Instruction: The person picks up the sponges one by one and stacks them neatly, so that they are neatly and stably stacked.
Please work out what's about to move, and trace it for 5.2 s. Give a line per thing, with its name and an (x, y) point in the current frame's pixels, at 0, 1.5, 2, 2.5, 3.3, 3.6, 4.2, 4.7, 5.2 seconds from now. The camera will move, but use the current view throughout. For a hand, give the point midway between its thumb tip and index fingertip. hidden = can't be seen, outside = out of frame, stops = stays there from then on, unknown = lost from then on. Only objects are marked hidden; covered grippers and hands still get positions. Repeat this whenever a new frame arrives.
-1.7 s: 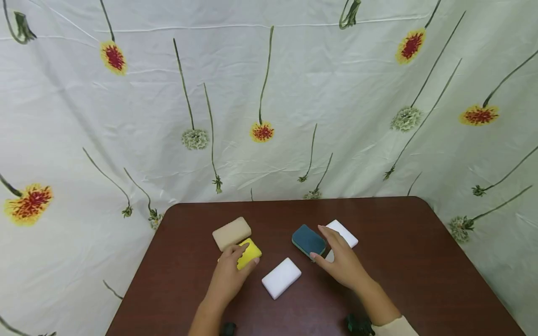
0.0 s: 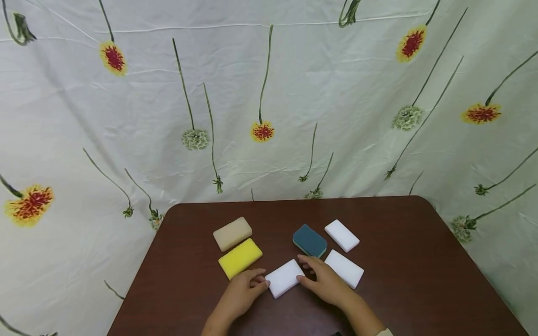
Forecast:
right hand: (286, 264) (287, 266) (288, 266) (291, 261) (316, 255) (323, 256) (333, 255) (335, 260) (333, 264)

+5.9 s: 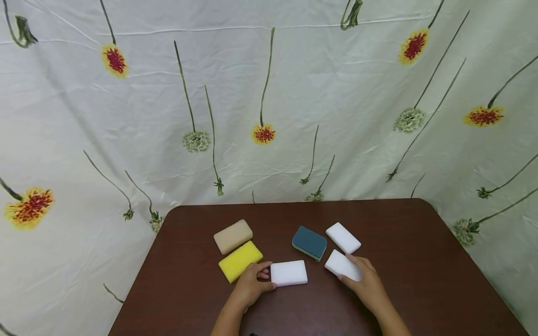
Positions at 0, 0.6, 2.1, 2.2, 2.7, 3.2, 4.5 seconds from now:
white sponge: (289, 273) (289, 273) (280, 279) (279, 280) (283, 283) (283, 284) (288, 284)
white sponge: (343, 267) (332, 264) (300, 270) (298, 270) (294, 272) stops
right hand: (331, 263) (320, 261) (289, 268) (288, 268) (283, 269) (281, 268) (286, 267)

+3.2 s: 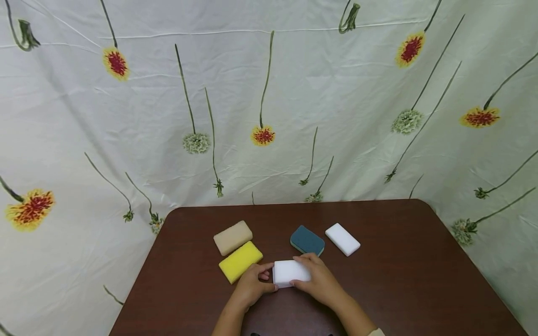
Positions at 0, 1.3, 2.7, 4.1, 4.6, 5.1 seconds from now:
right hand: (281, 269) (286, 268) (289, 268) (306, 243) stops

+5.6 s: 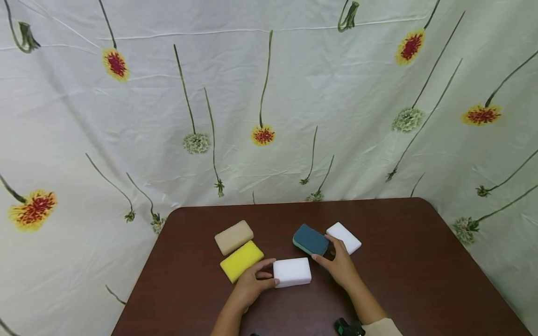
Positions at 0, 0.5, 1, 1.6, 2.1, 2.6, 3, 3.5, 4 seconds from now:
white sponge: (293, 270) (292, 270) (292, 272) (292, 282) stops
dark blue sponge: (311, 241) (307, 242) (301, 250) (293, 264) stops
right hand: (308, 243) (306, 245) (301, 251) (292, 262) stops

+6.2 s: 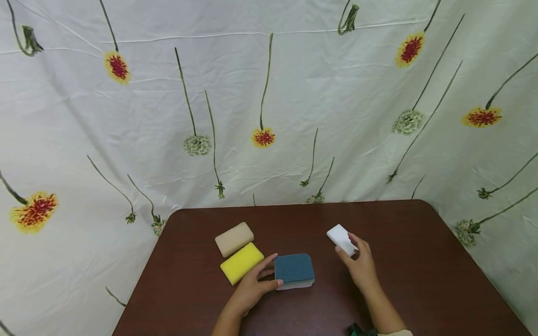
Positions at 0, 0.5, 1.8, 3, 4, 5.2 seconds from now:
white sponge: (342, 240) (344, 240) (343, 240) (343, 238) (328, 240) (299, 264)
right hand: (331, 239) (339, 241) (341, 247) (340, 245) (329, 246) (303, 262)

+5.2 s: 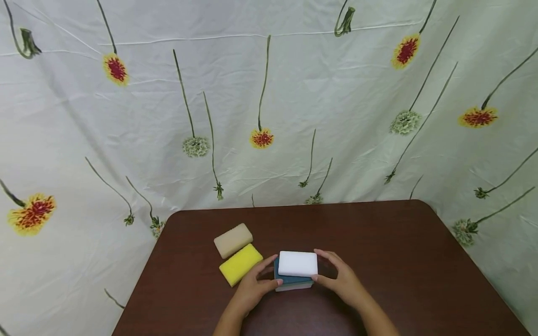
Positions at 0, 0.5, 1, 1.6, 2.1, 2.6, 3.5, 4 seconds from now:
left hand: (270, 265) (269, 266) (269, 265) (268, 264) (269, 265) (253, 262) (218, 265) (217, 272)

